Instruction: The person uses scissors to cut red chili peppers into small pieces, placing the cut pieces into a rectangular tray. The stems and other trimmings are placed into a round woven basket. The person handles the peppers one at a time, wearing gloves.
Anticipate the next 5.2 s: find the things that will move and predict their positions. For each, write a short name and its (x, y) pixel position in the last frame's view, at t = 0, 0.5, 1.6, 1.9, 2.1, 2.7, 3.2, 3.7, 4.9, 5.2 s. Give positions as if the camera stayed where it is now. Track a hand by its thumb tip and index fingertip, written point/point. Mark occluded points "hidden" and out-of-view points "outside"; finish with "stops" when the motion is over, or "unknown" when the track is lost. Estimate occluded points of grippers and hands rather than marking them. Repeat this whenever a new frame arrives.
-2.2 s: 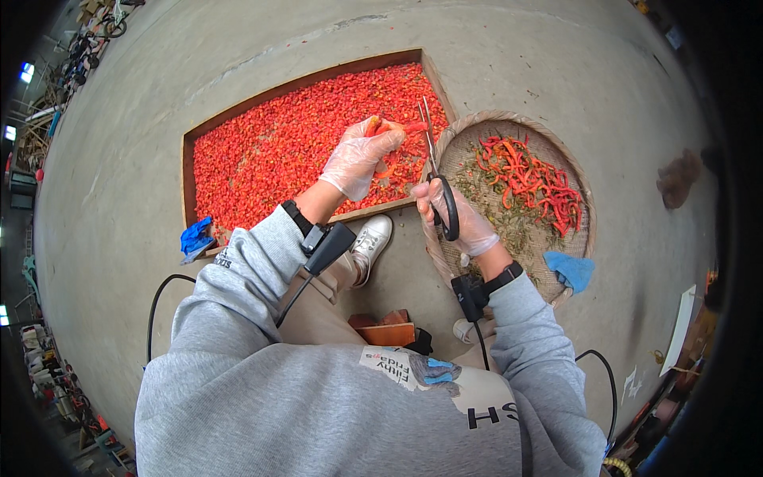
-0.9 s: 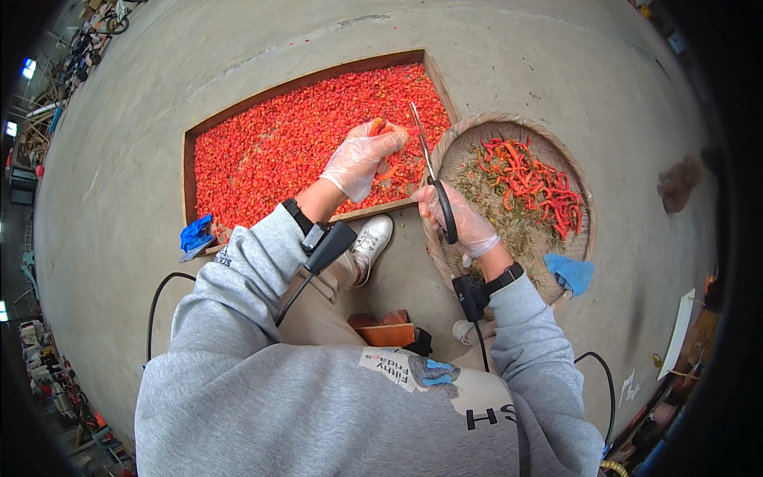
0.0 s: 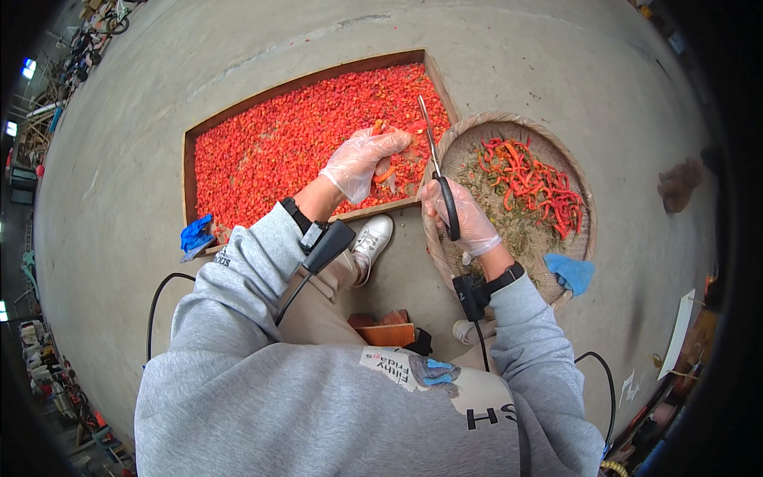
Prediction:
black-handled scissors: (438, 172) (434, 177) (432, 179) (436, 174) (432, 180) (431, 180) (430, 180) (423, 188) (440, 170) (442, 172)
left hand: (405, 137)/(405, 147) (403, 135)/(400, 140) (409, 140)/(406, 146) (401, 131)/(402, 140) (396, 126)/(397, 135) (400, 134)/(393, 138) (402, 136)/(398, 142) (366, 97)/(391, 118) (397, 125)/(396, 124) (401, 133)/(398, 134)
right hand: (430, 192)/(424, 194) (429, 195)/(417, 198) (424, 204)/(420, 202) (429, 196)/(423, 199) (424, 201)/(419, 200) (426, 200)/(421, 202) (423, 201)/(421, 205) (420, 214)/(420, 217) (439, 183)/(428, 198) (443, 184)/(424, 197)

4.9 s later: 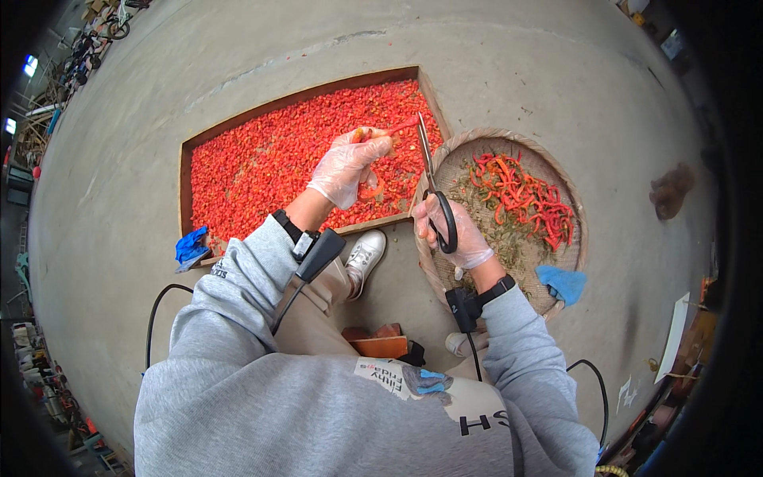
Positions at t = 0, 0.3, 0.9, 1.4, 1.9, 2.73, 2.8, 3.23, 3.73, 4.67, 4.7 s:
handful of red chili peppers: (374, 136) (378, 143) (370, 140) (380, 146) (379, 149) (377, 144) (377, 144) (381, 151) (384, 154) (360, 136) (358, 135)
left hand: (389, 143)/(389, 141) (394, 151)/(391, 152) (385, 146)/(385, 147) (392, 155)/(388, 155) (393, 157)/(389, 156) (389, 152)/(386, 146) (389, 152)/(387, 146) (396, 158)/(391, 151) (400, 163)/(395, 152) (383, 136)/(382, 135) (380, 135)/(380, 133)
right hand: (430, 199)/(419, 214) (434, 200)/(416, 213) (431, 199)/(412, 216) (432, 200)/(412, 215) (428, 198)/(415, 217) (425, 206)/(413, 216) stops

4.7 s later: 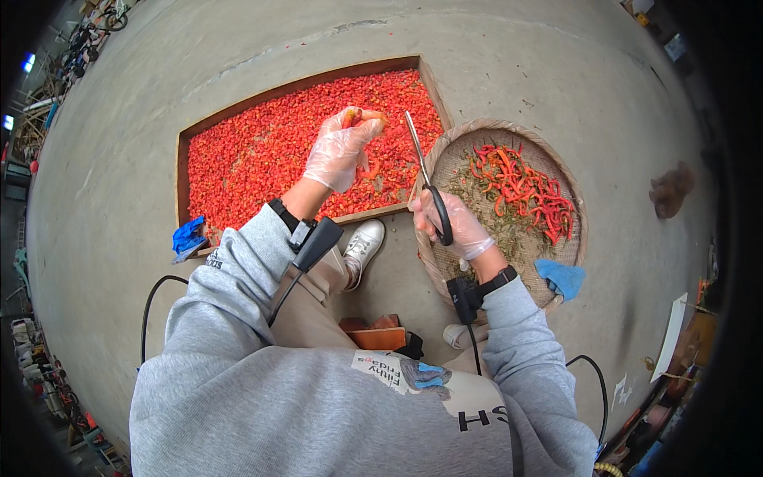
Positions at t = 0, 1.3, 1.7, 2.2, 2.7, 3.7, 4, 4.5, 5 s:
black-handled scissors: (427, 181) (427, 183) (423, 187) (423, 185) (425, 181) (424, 183) (414, 195) (416, 196) (425, 190)
handful of red chili peppers: (358, 123) (373, 130) (361, 129) (371, 132) (376, 136) (363, 126) (362, 140) (371, 159) (380, 164)
left hand: (381, 123)/(380, 121) (396, 139)/(388, 138) (384, 130)/(380, 131) (399, 138)/(389, 141) (402, 145)/(392, 147) (381, 120)/(384, 132) (341, 96)/(374, 114) (359, 103)/(389, 127) (395, 134)/(396, 160)
right hand: (424, 199)/(415, 210) (420, 204)/(416, 206) (415, 210)/(412, 208) (411, 208)/(409, 202) (420, 197)/(413, 204) (416, 202)/(413, 211) (414, 216)/(405, 218) (408, 225)/(420, 220) (415, 206)/(427, 219)

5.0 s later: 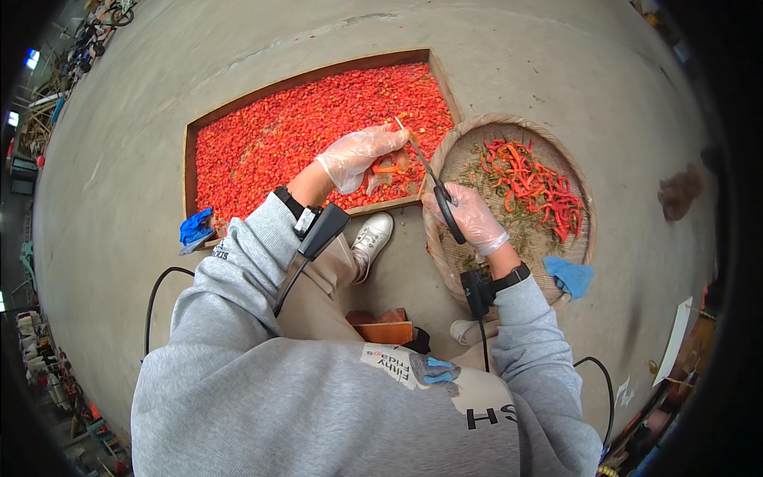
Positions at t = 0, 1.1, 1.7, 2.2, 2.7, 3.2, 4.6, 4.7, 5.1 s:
handful of red chili peppers: (390, 155) (406, 150) (407, 152) (405, 150) (406, 145) (399, 154) (396, 154) (395, 146) (395, 138)
left hand: (405, 125)/(406, 152) (408, 146)/(402, 166) (405, 166)/(412, 161) (407, 151)/(407, 158) (414, 146)/(417, 160) (410, 154)/(407, 166) (411, 150)/(409, 162) (407, 145)/(406, 157) (407, 134)/(406, 147)
right hand: (425, 199)/(436, 212) (438, 188)/(437, 202) (436, 201)/(431, 205) (434, 196)/(430, 202) (432, 203)/(429, 203) (435, 199)/(440, 211) (431, 201)/(437, 214) (432, 199)/(437, 211) (434, 209)/(441, 205)

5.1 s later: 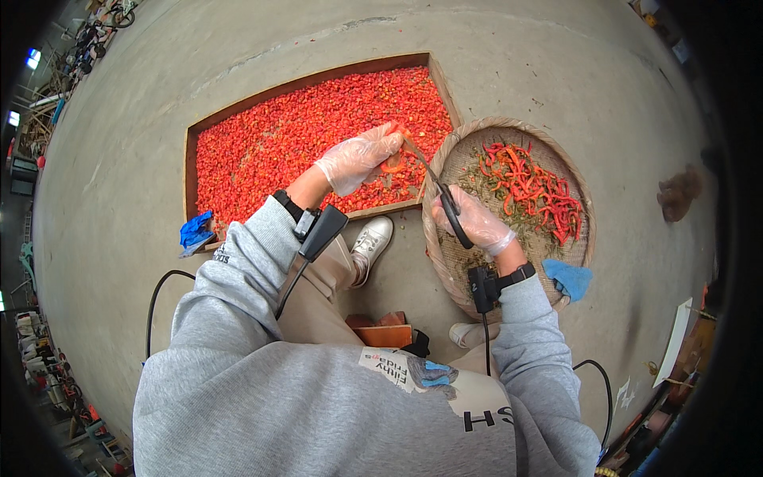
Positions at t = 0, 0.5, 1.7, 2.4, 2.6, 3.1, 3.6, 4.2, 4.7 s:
black-handled scissors: (440, 187) (443, 192) (469, 150) (483, 151) (484, 150) (479, 150) (445, 183) stops
handful of red chili peppers: (395, 142) (399, 163) (434, 200) (439, 195) (442, 193) (426, 152) (406, 146) (401, 156) (392, 131)
left hand: (406, 138)/(405, 151) (414, 159)/(406, 172) (442, 203)/(460, 178) (436, 191)/(427, 187) (444, 185)/(432, 193) (421, 146)/(424, 163) (400, 129)/(408, 154) (407, 144)/(406, 166) (387, 118)/(397, 137)
right hand: (433, 213)/(440, 209) (435, 214)/(446, 213) (441, 182)/(447, 170) (449, 175)/(458, 171) (450, 174)/(459, 170) (455, 173)/(458, 169) (429, 222)/(440, 194) (429, 206)/(443, 207) (432, 208)/(440, 206)

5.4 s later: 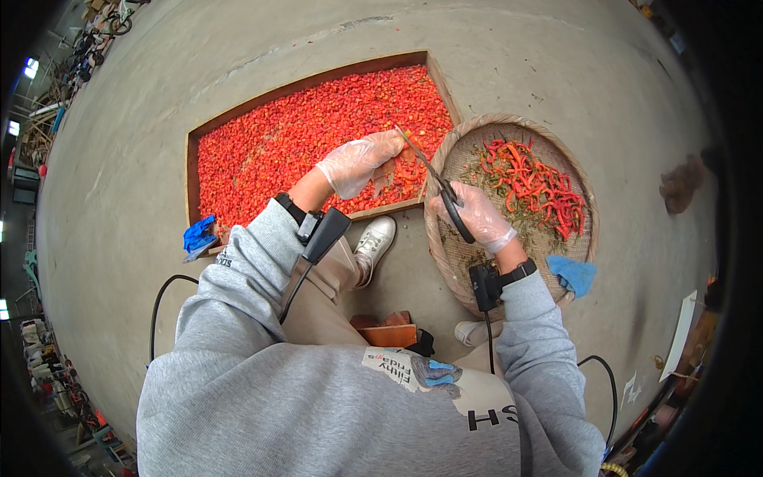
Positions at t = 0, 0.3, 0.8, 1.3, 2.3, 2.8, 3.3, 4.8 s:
black-handled scissors: (440, 182) (439, 182) (447, 174) (447, 175) (446, 172) (447, 169) (455, 161) (448, 173)
handful of red chili peppers: (399, 151) (395, 150) (398, 142) (387, 133) (392, 120) (395, 125) (400, 128) (400, 139)
left hand: (406, 142)/(411, 157) (401, 143)/(407, 158) (397, 144)/(401, 149) (378, 111)/(389, 137) (383, 111)/(396, 121) (397, 136)/(396, 136) (405, 140)/(406, 141) (406, 141)/(412, 131)
right hand: (432, 205)/(441, 209) (431, 202)/(439, 211) (437, 198)/(445, 199) (437, 193)/(449, 197) (436, 191)/(445, 200) (443, 195)/(469, 189) (453, 186)/(473, 186) (436, 185)/(451, 204)

